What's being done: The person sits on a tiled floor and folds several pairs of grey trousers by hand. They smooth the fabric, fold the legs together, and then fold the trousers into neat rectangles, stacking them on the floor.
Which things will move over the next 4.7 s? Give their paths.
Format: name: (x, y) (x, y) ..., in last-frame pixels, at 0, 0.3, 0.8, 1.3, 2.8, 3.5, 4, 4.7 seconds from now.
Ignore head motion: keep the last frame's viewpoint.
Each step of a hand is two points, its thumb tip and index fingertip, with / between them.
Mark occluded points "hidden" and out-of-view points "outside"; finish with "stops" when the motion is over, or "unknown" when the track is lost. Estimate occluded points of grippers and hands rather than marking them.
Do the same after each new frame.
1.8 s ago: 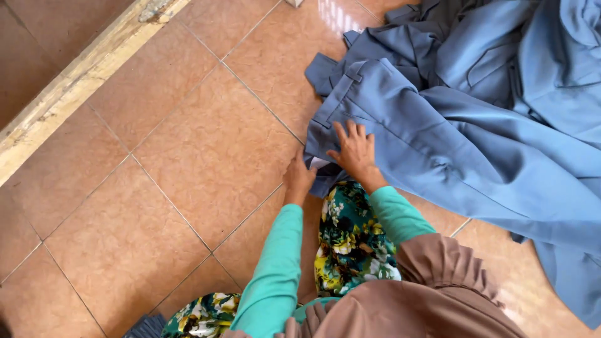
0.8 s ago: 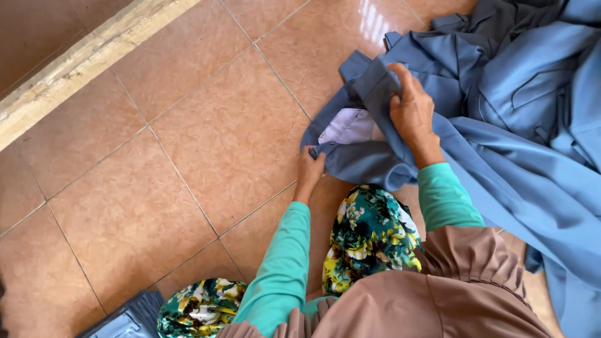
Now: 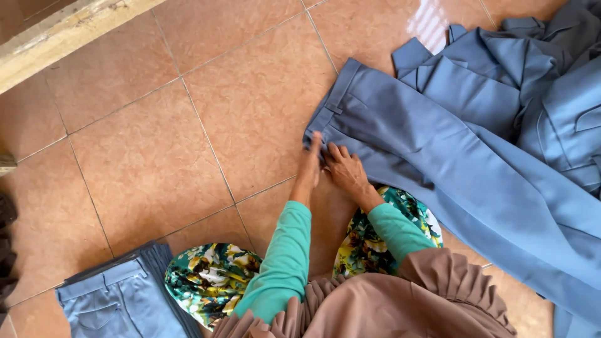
blue-grey trousers: (470, 183) (462, 182) (360, 161) (326, 162) (251, 168) (251, 168) (250, 166) (296, 150)
left hand: (316, 134)/(311, 135) (303, 129)/(295, 143) (192, 189)/(199, 198) (237, 185)/(266, 189) (231, 165)/(235, 154) (206, 146)/(202, 139) (245, 151)/(241, 135) (324, 191)/(324, 172)
right hand: (325, 171)/(326, 154) (335, 171)/(333, 166) (294, 197)/(296, 199) (268, 207)/(271, 205) (376, 144)/(359, 134) (369, 116)/(377, 108) (371, 144)/(395, 132) (441, 95)/(445, 69)

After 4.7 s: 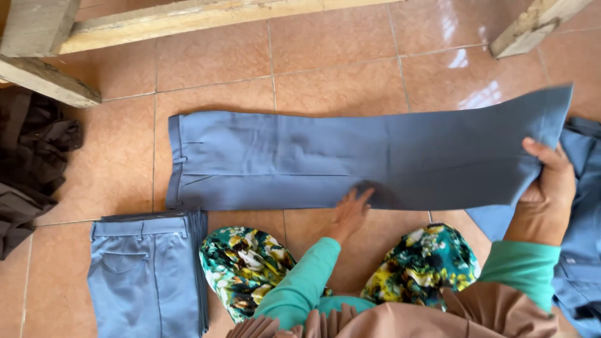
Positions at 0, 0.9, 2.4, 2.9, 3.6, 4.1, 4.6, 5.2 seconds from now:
blue-grey trousers: (362, 160) (316, 172) (328, 187) (327, 186) (302, 207) (337, 172) (333, 176) (320, 196)
left hand: (368, 206)/(372, 189) (324, 182)/(316, 165) (293, 201)/(286, 196) (292, 220)/(266, 206) (289, 220)/(280, 206) (359, 215)/(350, 233) (340, 218)/(318, 223) (301, 229)/(303, 217)
right hand: (526, 144)/(533, 124) (414, 185)/(432, 172) (356, 217)/(359, 202) (362, 217)/(361, 196) (356, 241)/(346, 223) (360, 228)/(366, 215) (353, 227)/(355, 219) (379, 168)/(382, 159)

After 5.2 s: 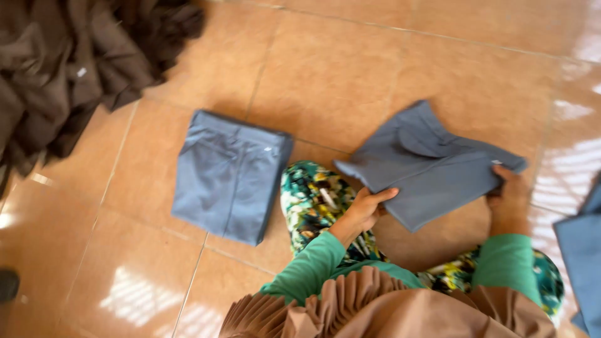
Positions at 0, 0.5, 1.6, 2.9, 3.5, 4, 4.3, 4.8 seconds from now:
blue-grey trousers: (427, 167) (233, 154) (226, 181) (262, 156) stops
left hand: (397, 190)/(395, 181) (233, 205)/(225, 189) (236, 203)/(211, 191) (355, 155)/(349, 132) (522, 235)/(540, 220) (579, 337)/(595, 336) outside (572, 222)/(546, 219)
right hand: (493, 165)/(500, 157) (291, 99)/(308, 77) (279, 147)/(283, 125) (394, 159)/(408, 140) (546, 259)/(573, 260) outside outside outside

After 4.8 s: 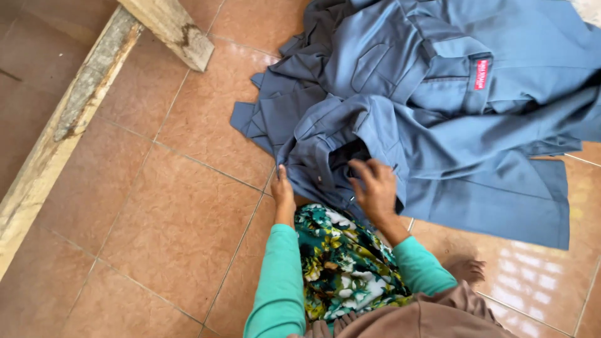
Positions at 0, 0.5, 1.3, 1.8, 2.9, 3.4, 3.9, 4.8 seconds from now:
blue-grey trousers: (423, 146) (390, 146) (374, 156) (350, 153) (287, 172) (266, 192) (276, 189) (234, 259)
left hand: (280, 166)/(284, 171) (299, 180)/(290, 156) (260, 191)/(242, 192) (222, 189)/(231, 187) (160, 256)/(186, 250) (144, 288)/(175, 281) (211, 256)/(218, 260) outside
right hand: (352, 180)/(351, 163) (405, 126)/(423, 99) (285, 174)/(288, 166) (254, 203)/(254, 197) (267, 221)/(243, 214) (260, 248)/(236, 251) (264, 248)/(243, 245) (226, 311)/(215, 314)

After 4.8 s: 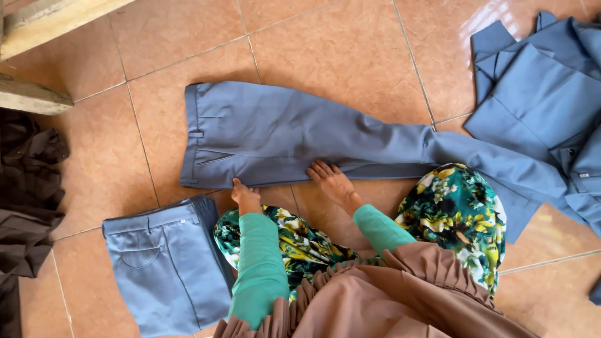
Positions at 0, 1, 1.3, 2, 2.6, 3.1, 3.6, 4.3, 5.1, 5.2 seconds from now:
blue-grey trousers: (362, 146) (286, 146) (279, 149) (281, 146) (281, 143) (283, 146) (282, 146) (294, 140) (281, 142) (278, 146)
left hand: (233, 178)/(235, 191) (253, 188)/(224, 176) (254, 176)/(260, 186) (293, 172)/(301, 175) (282, 174)/(280, 177) (285, 187)/(283, 187) (289, 180)/(265, 189) (294, 178)/(259, 180) (309, 142)/(326, 143) (270, 149)/(290, 161)
right hand: (318, 176)/(308, 170) (362, 173)/(347, 162) (380, 170)/(360, 157) (434, 80)/(447, 75) (434, 132)/(449, 121) (439, 134)/(453, 120) (421, 134)/(436, 129) (459, 120)/(472, 119) (327, 148)/(327, 124) (327, 152)/(327, 132)

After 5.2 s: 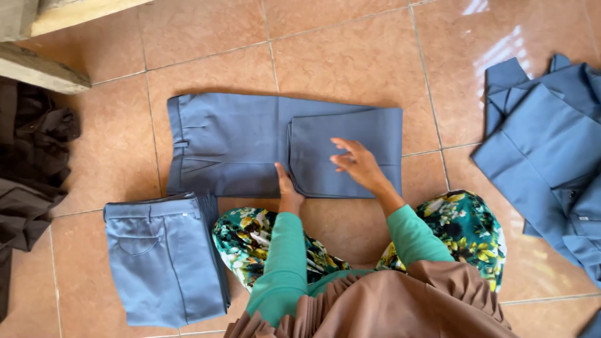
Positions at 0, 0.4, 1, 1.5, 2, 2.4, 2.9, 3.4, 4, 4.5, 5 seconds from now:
blue-grey trousers: (285, 147) (284, 147) (351, 145) (356, 152) (351, 154) (350, 160) (290, 180) (344, 157) (326, 171) (136, 242) (166, 268)
left hand: (277, 150)/(294, 163) (286, 170)/(275, 153) (363, 191)/(358, 172) (292, 153)/(312, 160) (303, 184)/(284, 173) (318, 198)/(297, 193) (296, 180)/(270, 168) (350, 204)/(338, 218) (311, 209)/(297, 192) (139, 292)/(127, 279) (190, 316)/(176, 313)
right hand: (332, 159)/(334, 139) (392, 171)/(405, 159) (448, 152)/(449, 125) (327, 174)/(335, 150) (363, 207)/(378, 178) (375, 217)/(383, 174) (337, 213)/(337, 193) (361, 198)/(365, 198) (387, 152)/(387, 154) (186, 162)/(184, 140) (198, 218)/(202, 203)

